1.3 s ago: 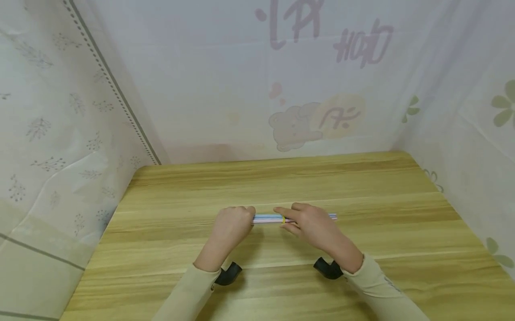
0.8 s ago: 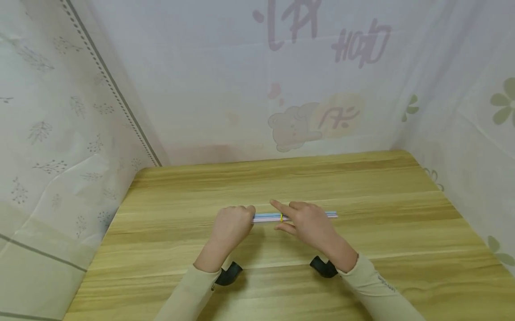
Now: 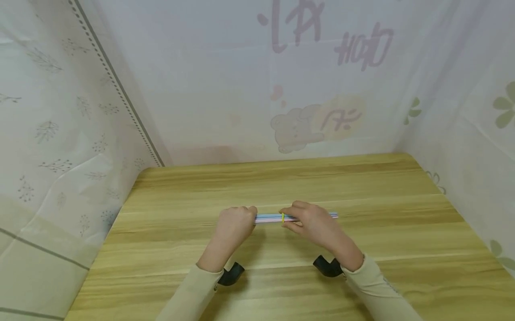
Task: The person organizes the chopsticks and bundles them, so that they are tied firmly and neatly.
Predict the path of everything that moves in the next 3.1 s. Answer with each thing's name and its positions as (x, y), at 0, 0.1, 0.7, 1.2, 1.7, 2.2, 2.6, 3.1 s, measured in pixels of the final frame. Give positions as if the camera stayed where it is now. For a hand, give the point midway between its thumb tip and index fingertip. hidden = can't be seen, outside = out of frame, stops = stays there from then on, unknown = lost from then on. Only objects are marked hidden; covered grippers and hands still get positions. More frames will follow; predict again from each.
pastel chopstick bundle with yellow band: (278, 218) (279, 218) (279, 219) (276, 217) (272, 220) (272, 223) (275, 226) (276, 229)
left hand: (243, 222) (244, 222) (245, 222) (240, 221) (238, 225) (242, 229) (247, 230) (249, 233)
right hand: (275, 222) (274, 222) (268, 221) (283, 219) (297, 224) (298, 225) (300, 227) (301, 229)

